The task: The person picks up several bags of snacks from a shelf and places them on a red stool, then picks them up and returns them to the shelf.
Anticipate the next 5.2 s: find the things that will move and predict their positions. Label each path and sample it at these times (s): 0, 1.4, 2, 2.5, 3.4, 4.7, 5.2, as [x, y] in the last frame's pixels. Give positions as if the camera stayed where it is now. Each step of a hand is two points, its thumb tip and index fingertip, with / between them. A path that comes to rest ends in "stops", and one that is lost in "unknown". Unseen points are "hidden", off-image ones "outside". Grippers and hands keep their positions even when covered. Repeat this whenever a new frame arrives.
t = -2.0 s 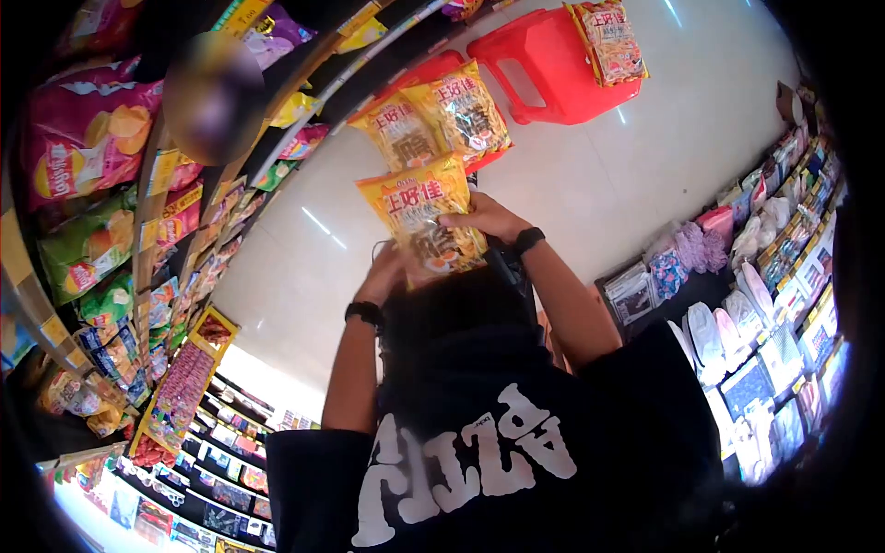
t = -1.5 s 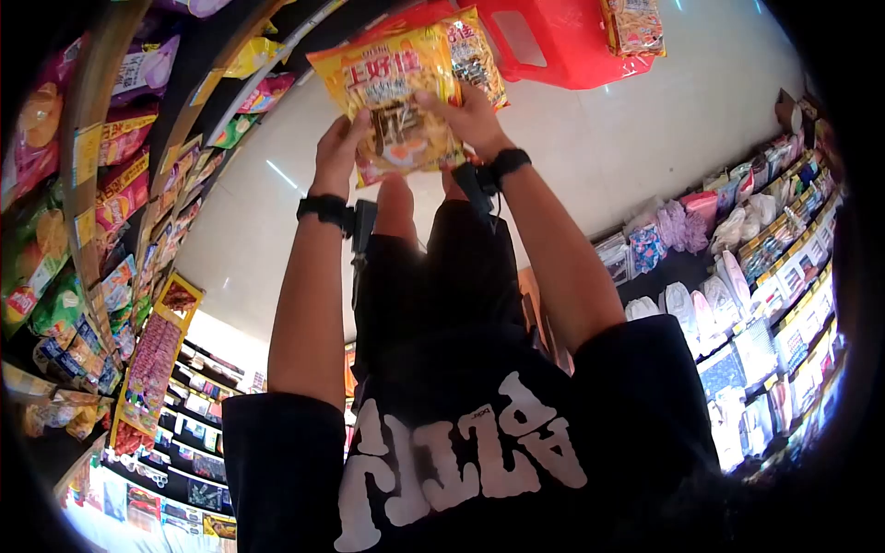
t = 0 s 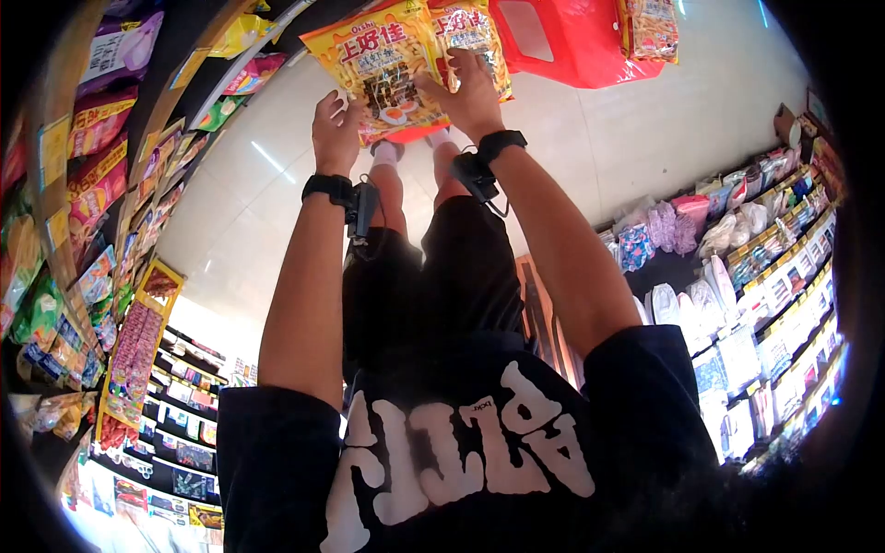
left hand: [356, 102]/[337, 95] [344, 260]/[348, 249] [240, 287]/[245, 276] [114, 375]/[111, 363] [32, 410]/[33, 412] unknown
right hand: [421, 81]/[452, 57] [477, 180]/[493, 185] [236, 229]/[245, 211] outside/[160, 552] outside unknown

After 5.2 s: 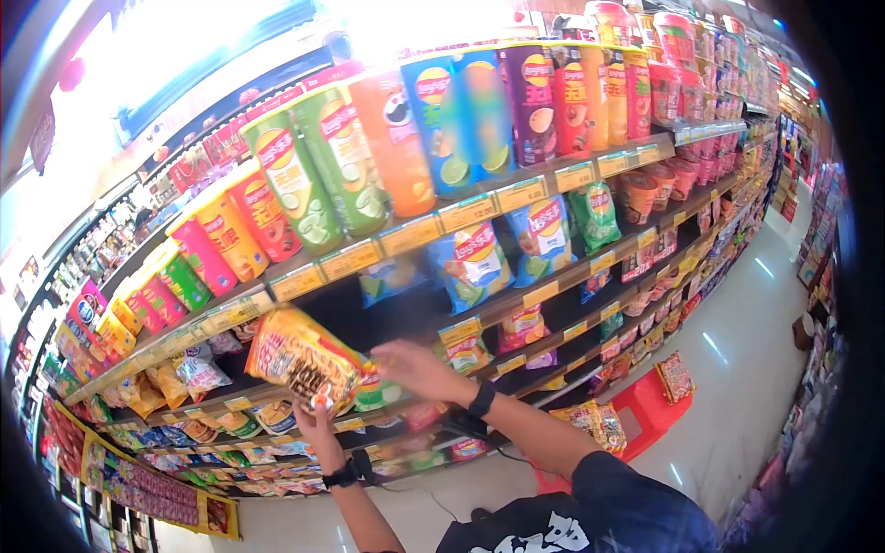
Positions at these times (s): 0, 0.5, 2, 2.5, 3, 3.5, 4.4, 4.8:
yellow Oishi prawn cracker bag: [307, 359] [472, 419] [615, 439] [643, 409] [653, 404] stops
left hand: [318, 403]/[299, 393] [486, 466]/[467, 446] [608, 456]/[597, 458] [648, 421]/[641, 427] [659, 419]/[651, 420] [667, 410]/[658, 407] [640, 464]/[635, 467] [607, 476]/[598, 482]
right hand: [383, 374]/[377, 351] [509, 446]/[506, 426] [635, 425]/[632, 425] [673, 398]/[678, 399] [667, 408]/[664, 412] [665, 406]/[660, 411] [642, 467]/[639, 473] [637, 483]/[637, 489]

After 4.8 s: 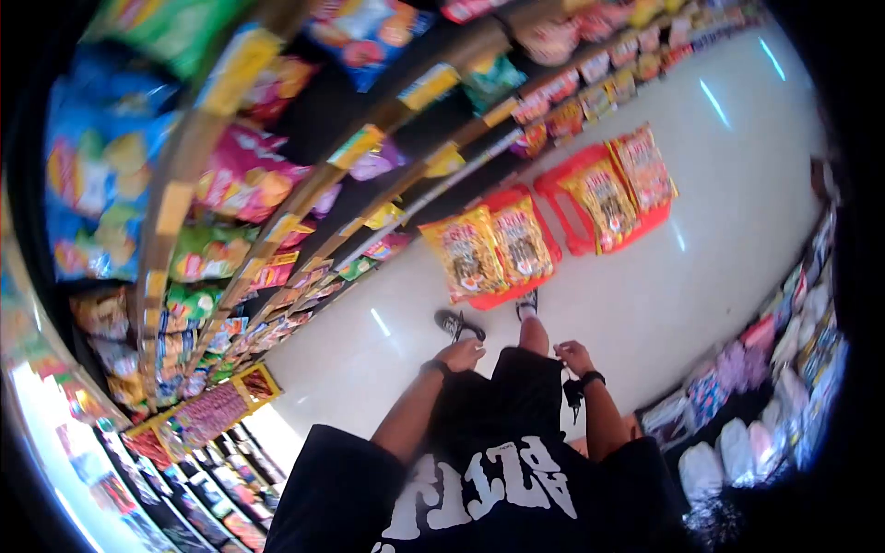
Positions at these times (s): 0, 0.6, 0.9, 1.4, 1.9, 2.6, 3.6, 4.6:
yellow Oishi prawn cracker bag: [101, 312] [101, 312] [101, 312] [101, 312] [101, 312] hidden [112, 368] outside
left hand: [486, 352]/[482, 349] [392, 373]/[397, 368] [346, 396]/[353, 393] [315, 420]/[318, 414] [184, 415]/[183, 407] [103, 359]/[102, 350] [114, 373]/[109, 358] [360, 527]/[378, 516]
right hand: [555, 347]/[560, 347] [498, 328]/[499, 328] [440, 343]/[447, 339] [318, 363]/[325, 357] [155, 392]/[156, 385] [100, 344]/[95, 337] [113, 349]/[113, 340] [384, 552]/[416, 541]

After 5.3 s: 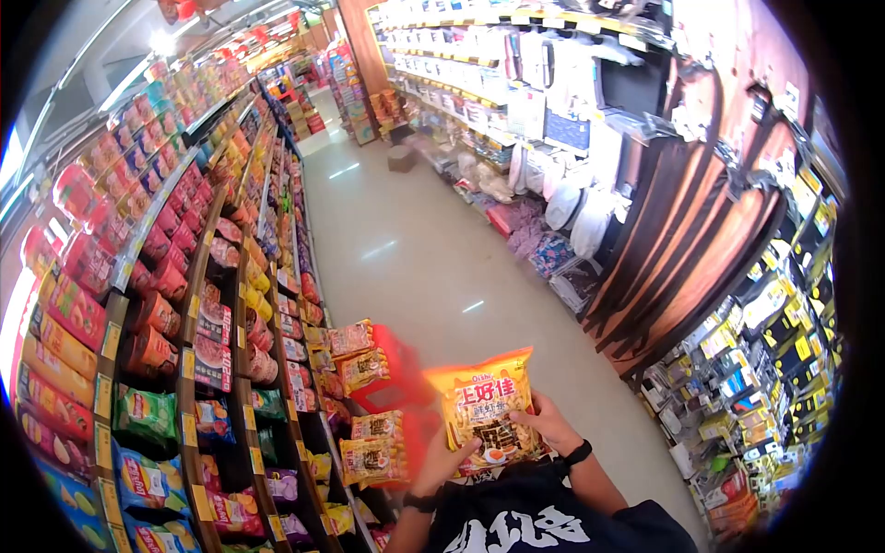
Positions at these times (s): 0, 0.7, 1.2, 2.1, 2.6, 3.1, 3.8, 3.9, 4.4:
yellow Oishi prawn cracker bag: [487, 412] [425, 314] [408, 275] [353, 319] [354, 336] [348, 351] stops
left hand: [478, 441]/[468, 421] [424, 326]/[416, 325] [415, 281]/[403, 280] [355, 327]/[354, 331] [354, 337]/[361, 342] [347, 347]/[354, 357] [354, 351]/[359, 356] [358, 353]/[364, 358] [374, 361]/[377, 362]
right hand: [510, 416]/[508, 394] [446, 310]/[439, 305] [424, 259]/[418, 263] [344, 297]/[348, 303] [344, 316]/[346, 321] [347, 336]/[347, 334] [351, 325]/[354, 325] [360, 317]/[364, 318] [366, 312]/[371, 312]

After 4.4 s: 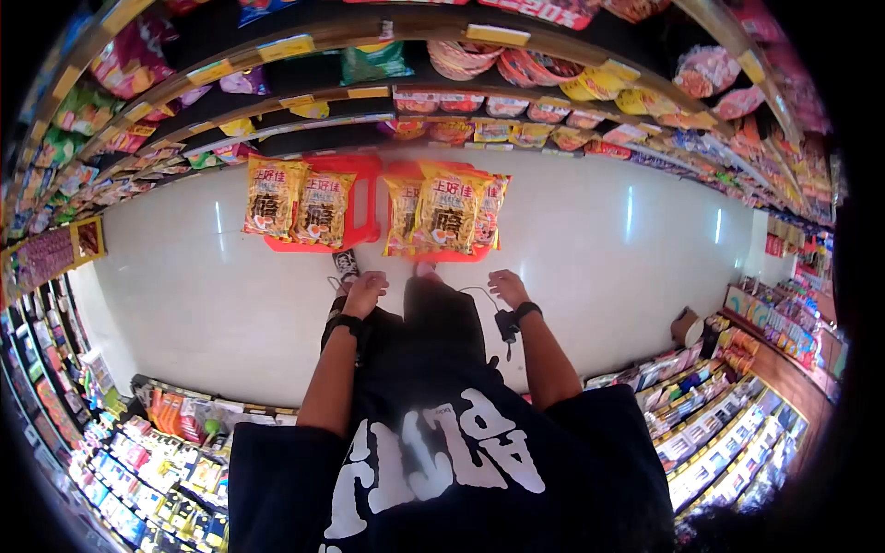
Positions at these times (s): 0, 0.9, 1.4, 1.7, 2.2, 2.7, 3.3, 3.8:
yellow Oishi prawn cracker bag: [274, 198] [274, 198] [275, 196] [277, 197] [284, 228] [305, 277] [301, 363] [282, 390]
left hand: [383, 278]/[385, 278] [235, 219]/[232, 216] [245, 208]/[241, 200] [251, 212]/[248, 203] [252, 235]/[249, 236] [267, 290]/[280, 265] [280, 382]/[290, 361] [262, 398]/[269, 387]
right hand: [489, 275]/[490, 278] [286, 227]/[298, 225] [274, 217]/[292, 213] [272, 217]/[280, 218] [274, 249]/[285, 249] [304, 307]/[312, 305] [313, 397]/[322, 372] [282, 419]/[286, 404]

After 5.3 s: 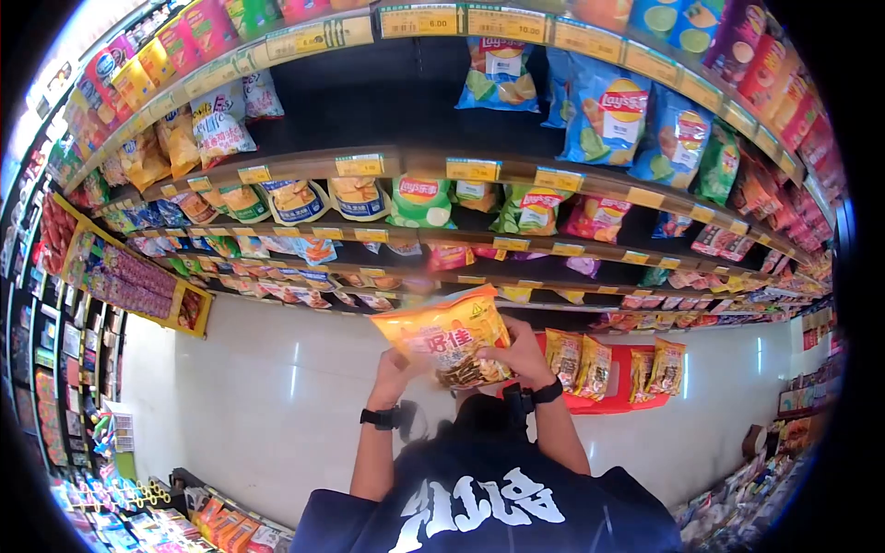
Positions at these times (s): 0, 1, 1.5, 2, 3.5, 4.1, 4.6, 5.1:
yellow Oishi prawn cracker bag: [449, 339] [381, 118] [322, 117] hidden hidden [339, 79] stops
left hand: [426, 363]/[425, 350] [335, 165]/[313, 125] [296, 140]/[294, 116] [308, 125]/[303, 106] [317, 125]/[310, 109] [365, 224]/[371, 220] [443, 395]/[450, 387] [441, 374]/[439, 372]
right hand: [477, 353]/[478, 324] [419, 129]/[442, 113] [364, 101]/[372, 96] [342, 101]/[350, 89] [354, 118]/[357, 117] [494, 419]/[490, 447] [502, 482]/[495, 492] [492, 545]/[479, 546]

